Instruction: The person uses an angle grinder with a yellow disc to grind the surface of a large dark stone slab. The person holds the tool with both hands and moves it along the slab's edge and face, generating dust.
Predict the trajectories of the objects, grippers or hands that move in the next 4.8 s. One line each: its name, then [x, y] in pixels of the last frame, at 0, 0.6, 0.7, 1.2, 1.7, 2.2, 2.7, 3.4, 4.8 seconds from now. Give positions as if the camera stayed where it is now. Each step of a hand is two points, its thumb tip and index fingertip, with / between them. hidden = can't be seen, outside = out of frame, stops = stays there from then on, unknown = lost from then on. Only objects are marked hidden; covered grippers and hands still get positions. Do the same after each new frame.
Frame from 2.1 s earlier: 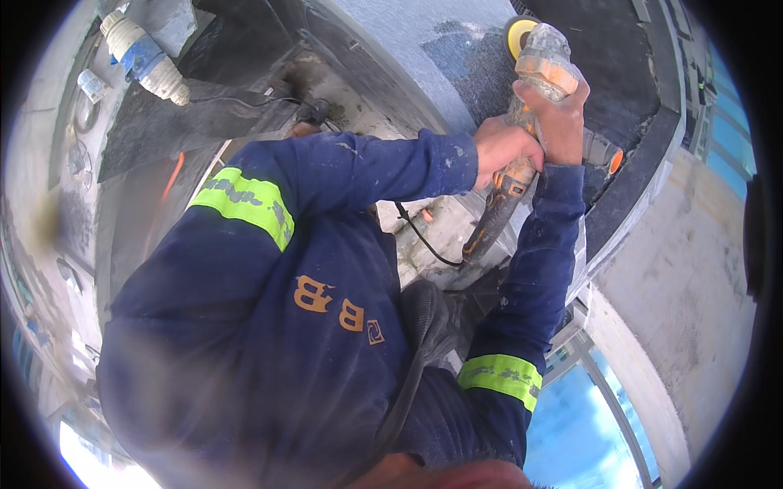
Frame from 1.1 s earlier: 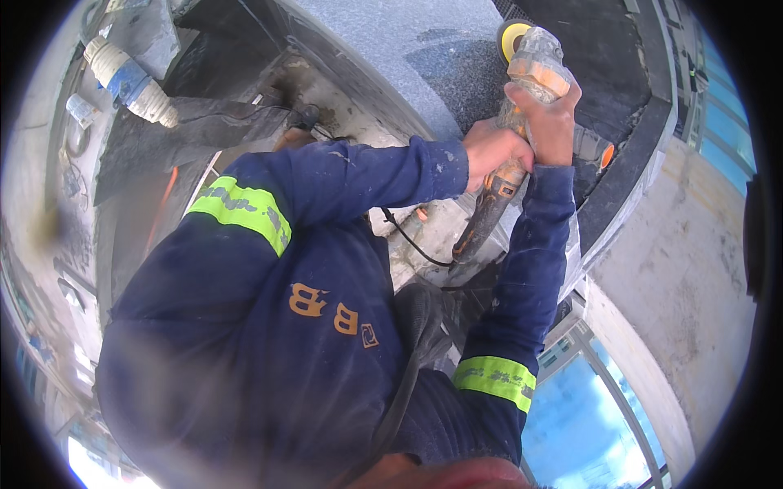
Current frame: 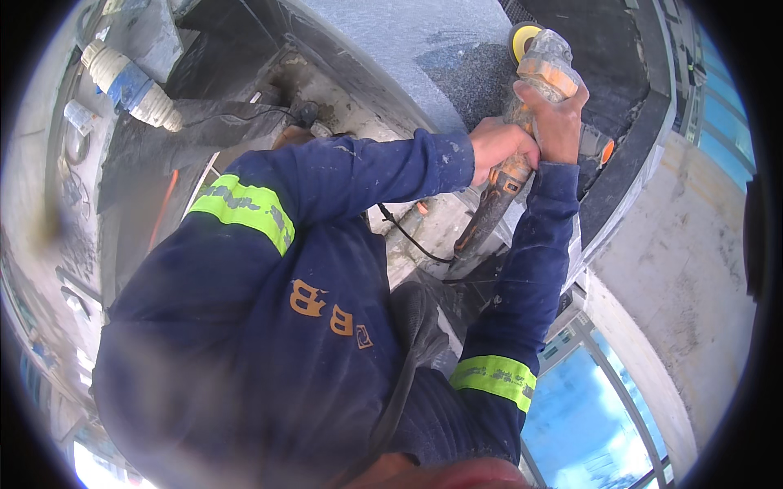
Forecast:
orange and grey angle grinder with yellow disc: [521, 125] [511, 128] [509, 127] [508, 129] [495, 130] [501, 124] [494, 122] [489, 122] [470, 143]
left hand: [532, 160]/[534, 152] [520, 166]/[522, 159] [517, 167]/[520, 161] [518, 170]/[521, 162] [506, 175]/[511, 163] [510, 174]/[516, 156] [509, 165]/[512, 150] [503, 170]/[507, 150] [491, 184]/[497, 163]
right hand: [513, 85]/[563, 74] [505, 89]/[561, 79] [503, 89]/[562, 77] [501, 93]/[559, 81] [484, 94]/[546, 72] [490, 88]/[554, 68] [483, 85]/[538, 64] [477, 84]/[538, 62] [459, 104]/[522, 66]

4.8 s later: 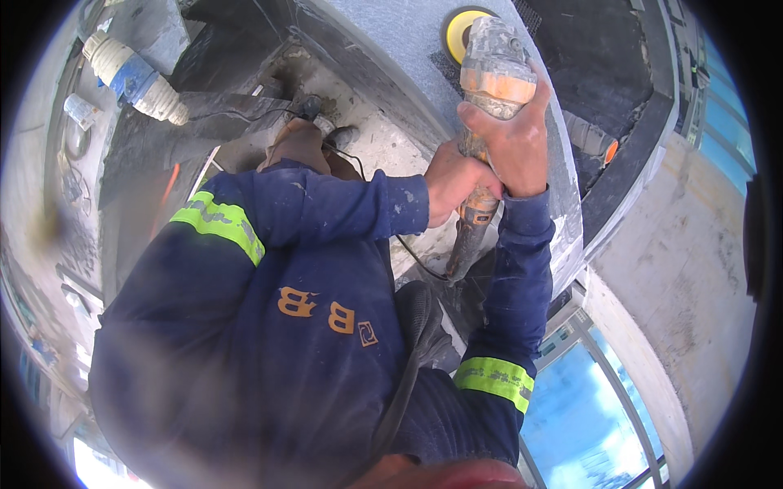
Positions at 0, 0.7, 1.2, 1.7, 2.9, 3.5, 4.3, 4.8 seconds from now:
orange and grey angle grinder with yellow disc: [482, 142] [480, 141] [490, 133] [486, 138] [482, 141] [535, 134] [464, 165] [530, 133]
left hand: [501, 183]/[507, 163] [499, 181]/[503, 159] [501, 182]/[508, 160] [499, 186]/[504, 160] [497, 187]/[504, 164] [549, 168]/[548, 165] [478, 213]/[486, 181] [542, 170]/[543, 162]
right hand: [472, 103]/[535, 68] [469, 101]/[535, 64] [475, 95]/[536, 68] [469, 103]/[532, 67] [468, 104]/[535, 65] [532, 97]/[569, 90] [443, 131]/[509, 77] [523, 103]/[530, 86]

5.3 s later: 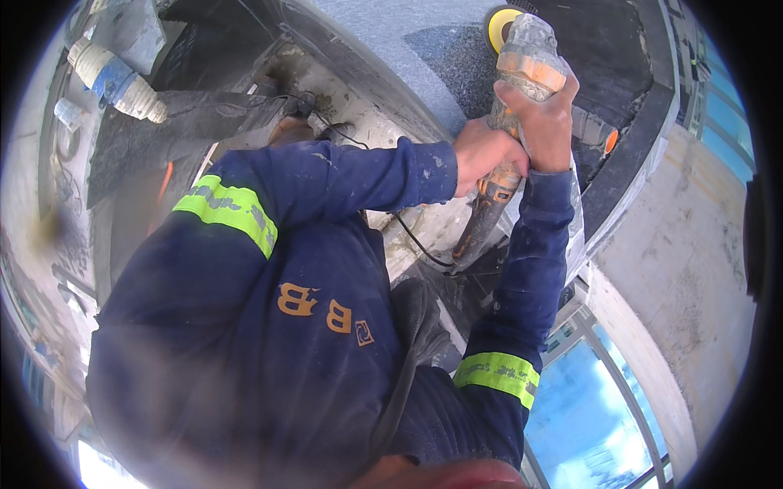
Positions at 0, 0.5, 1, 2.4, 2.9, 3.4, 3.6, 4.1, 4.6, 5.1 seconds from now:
orange and grey angle grinder with yellow disc: [508, 122] [504, 117] [510, 116] [477, 132] [477, 128] [460, 140] [469, 135] [456, 142] [461, 146] [459, 158]
left hand: [525, 163]/[526, 151] [524, 159]/[525, 146] [522, 161]/[525, 149] [497, 172]/[501, 157] [486, 186]/[492, 165] [481, 181]/[487, 157] [482, 190]/[488, 166] [479, 185]/[484, 155] [479, 194]/[484, 158] [475, 205]/[479, 168]
right hand: [502, 89]/[531, 65] [497, 86]/[532, 59] [498, 89]/[533, 62] [465, 91]/[533, 61] [452, 96]/[521, 59] [444, 100]/[513, 58] [445, 99]/[517, 57] [436, 103]/[504, 50] [439, 110]/[510, 57] [435, 125]/[501, 72]

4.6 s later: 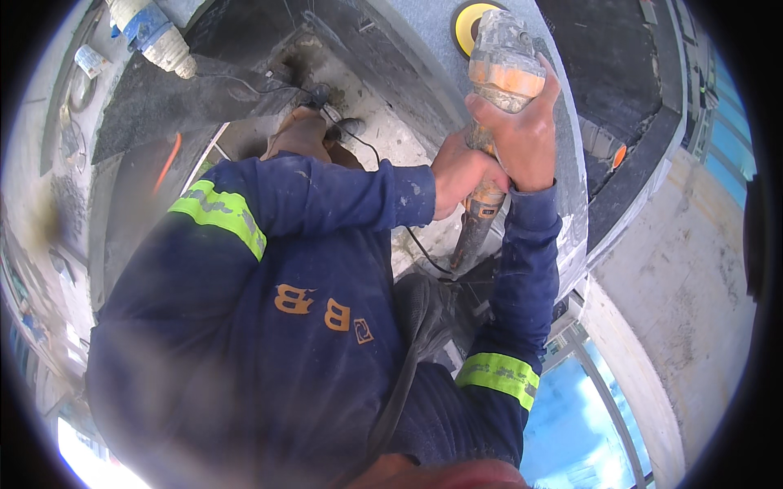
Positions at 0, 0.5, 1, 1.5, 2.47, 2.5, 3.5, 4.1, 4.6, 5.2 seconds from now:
orange and grey angle grinder with yellow disc: [489, 138] [486, 149] [512, 126] [494, 138] [500, 144] [494, 146] [494, 149] [525, 119] [514, 124] [523, 126]
left hand: [502, 186]/[508, 153] [498, 196]/[502, 162] [526, 172]/[531, 151] [516, 173]/[521, 149] [516, 186]/[520, 164] [515, 185]/[519, 163] [516, 190]/[519, 161] [536, 168]/[538, 148] [534, 168]/[535, 145] [545, 165]/[547, 150]
right hand: [473, 100]/[542, 60] [469, 113]/[532, 73] [503, 97]/[554, 69] [486, 97]/[548, 65] [484, 106]/[544, 63] [481, 108]/[540, 64] [482, 111]/[543, 69] [514, 93]/[562, 61] [504, 91]/[556, 65] [519, 96]/[536, 70]

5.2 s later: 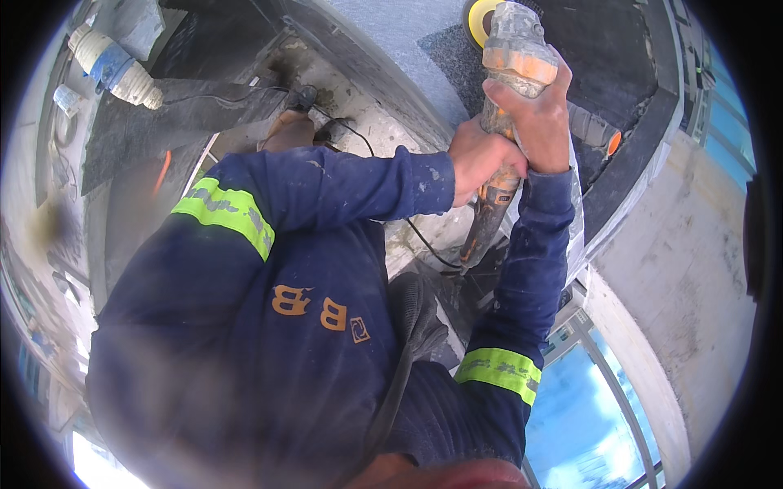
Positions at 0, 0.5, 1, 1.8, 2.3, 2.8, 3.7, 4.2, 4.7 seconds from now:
orange and grey angle grinder with yellow disc: [500, 121] [521, 117] [525, 106] [522, 123] [513, 118] [525, 114] [522, 118] [531, 113] [523, 119]
left hand: [525, 162]/[529, 145] [539, 154]/[541, 146] [541, 146]/[542, 137] [536, 161]/[536, 155] [534, 156]/[535, 152] [536, 152]/[539, 149] stops
right hand: [494, 90]/[512, 60] [516, 83]/[541, 62] [521, 78]/[529, 60] [519, 90]/[555, 76] [512, 92]/[524, 70] [514, 82]/[562, 65] [522, 82]/[552, 64] [520, 88]/[551, 62] [520, 86]/[565, 78]

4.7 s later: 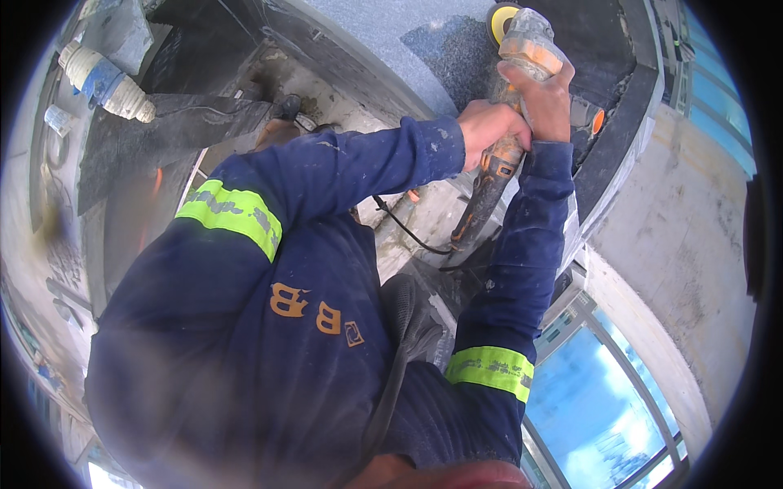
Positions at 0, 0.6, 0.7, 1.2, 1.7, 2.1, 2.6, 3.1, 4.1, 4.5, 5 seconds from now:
orange and grey angle grinder with yellow disc: [507, 104] [505, 107] [506, 104] [492, 106] [488, 113] [492, 109] [492, 106] [483, 108] [483, 114] [511, 107] [487, 107]
left hand: [526, 137]/[528, 136] [517, 146]/[519, 136] [518, 143]/[519, 134] [512, 146]/[514, 137] [511, 149]/[512, 138] [511, 146]/[512, 135] [508, 152]/[511, 138] [508, 142]/[509, 129] [507, 154]/[507, 135] [527, 143]/[528, 139] [511, 146]/[511, 129]
right hand: [501, 73]/[543, 61] [494, 82]/[509, 59] [492, 79]/[512, 58] [483, 76]/[527, 48] [479, 78]/[533, 50] [478, 81]/[513, 44] [475, 79]/[532, 44] [472, 71]/[527, 41] [470, 80]/[526, 46] [503, 73]/[535, 58] [477, 75]/[534, 43]

